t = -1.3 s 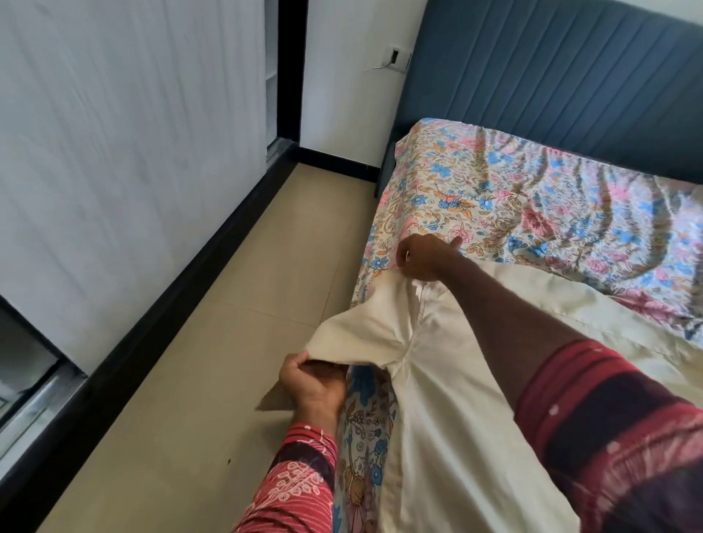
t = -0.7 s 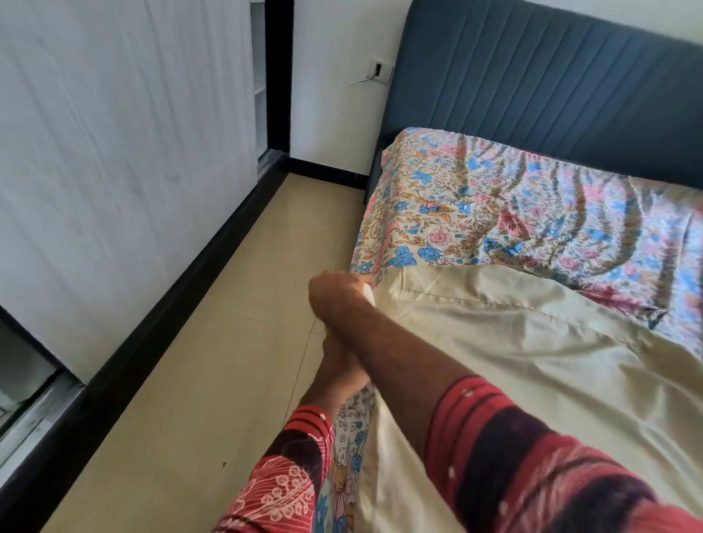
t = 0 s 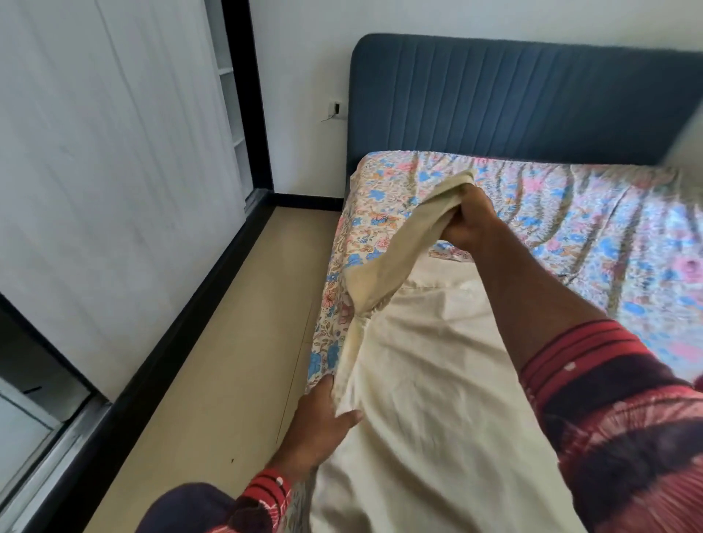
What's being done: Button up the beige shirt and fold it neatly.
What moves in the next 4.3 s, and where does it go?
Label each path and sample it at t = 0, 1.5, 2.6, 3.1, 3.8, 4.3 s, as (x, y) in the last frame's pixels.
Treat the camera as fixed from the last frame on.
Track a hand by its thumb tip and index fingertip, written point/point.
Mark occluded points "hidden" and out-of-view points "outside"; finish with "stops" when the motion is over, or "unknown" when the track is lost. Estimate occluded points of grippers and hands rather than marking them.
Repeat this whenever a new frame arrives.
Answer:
beige button-up shirt: (450, 390) outside (502, 408) (533, 404) (574, 493) (599, 530)
left hand: (366, 409)/(343, 372) outside (435, 348)/(437, 284) (433, 346)/(434, 281) (425, 391)/(412, 394) (445, 523)/(429, 524)
right hand: (461, 185)/(444, 188) outside/(507, 514) (544, 294)/(530, 277) (613, 307)/(586, 315) outside/(500, 520) outside

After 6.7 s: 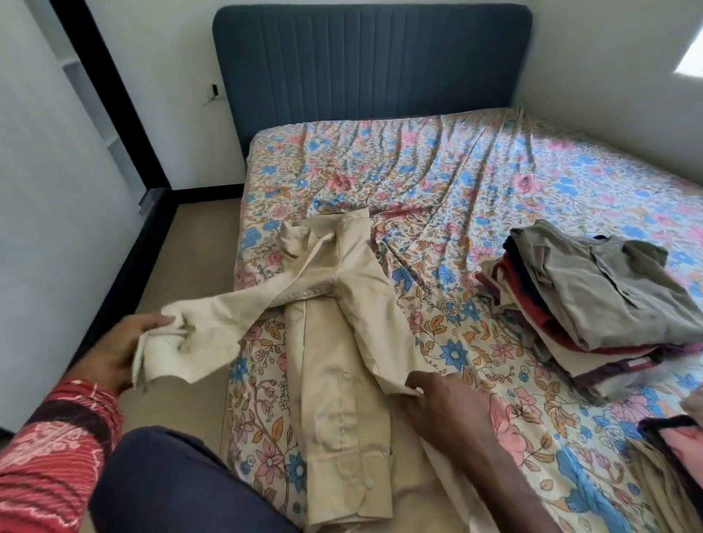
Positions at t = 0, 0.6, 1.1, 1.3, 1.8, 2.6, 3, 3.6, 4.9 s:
beige button-up shirt: (346, 368) (355, 376) (365, 385) (353, 382) (342, 335) (334, 321) (319, 330) (337, 360) (363, 375)
left hand: (181, 324)/(196, 330) (354, 339)/(333, 366) (359, 369)/(353, 376) (305, 333)/(290, 342) (250, 321)/(251, 318) (155, 314)/(153, 319) (176, 257)/(161, 274) (308, 383)/(303, 406) (289, 459)/(336, 413)
right hand: (400, 388)/(404, 378) (396, 494)/(415, 442) (379, 468)/(385, 453) (379, 365)/(377, 362) (326, 316)/(322, 291) (326, 313)/(319, 291) (306, 316)/(307, 305) (355, 407)/(335, 419) (469, 451)/(434, 417)

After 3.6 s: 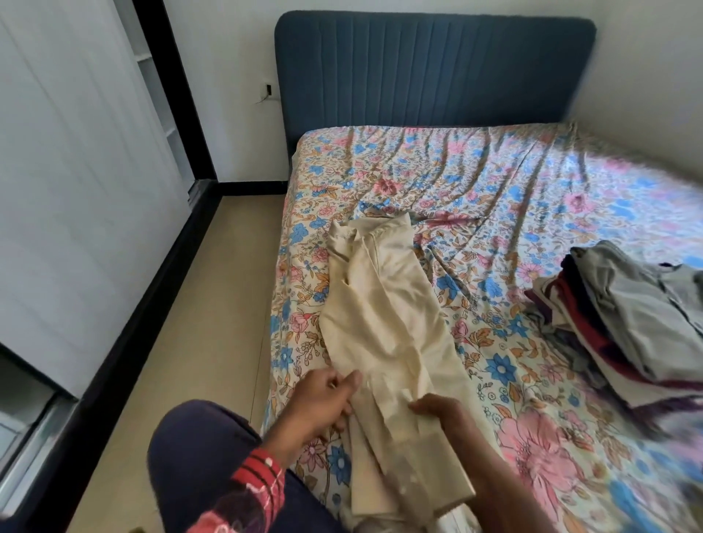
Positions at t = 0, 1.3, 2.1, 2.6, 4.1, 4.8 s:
beige button-up shirt: (390, 357) (411, 376) (395, 361) (392, 320) (387, 319) (404, 378)
left hand: (360, 377)/(351, 398) (332, 448)/(383, 409) (353, 414)/(374, 420) (344, 365)/(349, 391) (363, 409)/(370, 367) (349, 377)/(342, 394)
right hand: (408, 405)/(386, 414) (517, 466)/(481, 427) (470, 412)/(452, 410) (452, 349)/(450, 362) (455, 397)/(433, 360) (477, 376)/(470, 386)

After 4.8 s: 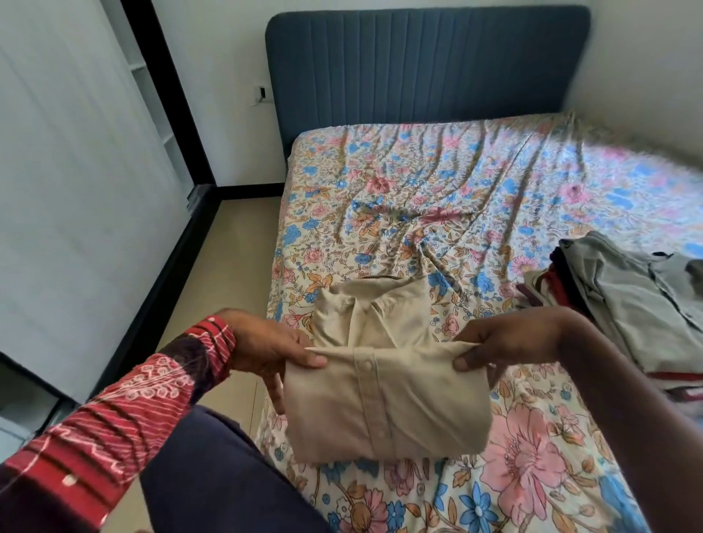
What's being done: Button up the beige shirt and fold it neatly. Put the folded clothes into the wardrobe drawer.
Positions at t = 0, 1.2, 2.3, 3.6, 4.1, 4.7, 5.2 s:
beige button-up shirt: (384, 374) (375, 325) (364, 383) (547, 266) (664, 294) outside hidden
left hand: (326, 374)/(325, 391) (365, 304)/(356, 290) (310, 369)/(314, 376) (504, 237)/(507, 187) (676, 304)/(628, 237) (559, 268)/(531, 241) (231, 267)/(214, 277)
right hand: (456, 370)/(452, 380) (390, 320)/(406, 288) (387, 334)/(404, 322) (601, 274)/(625, 241) (685, 296)/outside (605, 259)/(593, 239) (258, 278)/(245, 274)

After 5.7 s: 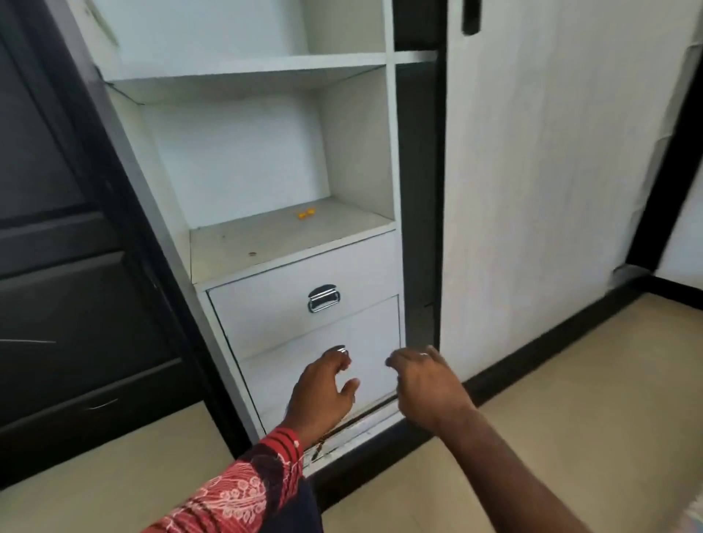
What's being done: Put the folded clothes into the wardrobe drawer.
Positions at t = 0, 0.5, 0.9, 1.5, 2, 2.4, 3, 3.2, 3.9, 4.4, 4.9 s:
white drawer with metal handle: (319, 297) (319, 297) (317, 295) (318, 294) (333, 313) (348, 334) (355, 353) (351, 345) stops
left hand: (355, 381)/(351, 360) (318, 346)/(317, 309) (315, 349)/(317, 309) (333, 340)/(323, 304) (356, 398)/(347, 349) (395, 430)/(370, 376) (401, 463)/(382, 402) (398, 467)/(390, 408) (527, 369)/(526, 372) outside unknown
right hand: (399, 381)/(380, 352) (352, 328)/(331, 298) (346, 329)/(334, 311) (338, 337)/(334, 319) (366, 388)/(353, 340) (372, 427)/(370, 372) (399, 467)/(390, 401) (413, 459)/(392, 390) (572, 390)/(563, 372) unknown

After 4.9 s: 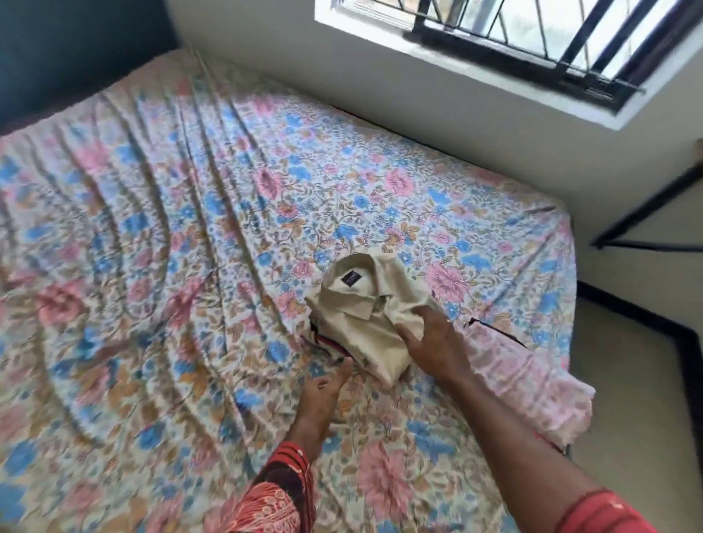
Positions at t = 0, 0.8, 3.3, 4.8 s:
left hand: (354, 354)/(342, 388) (355, 304)/(351, 333) unknown
right hand: (394, 327)/(411, 313) (379, 288)/(391, 282) unknown

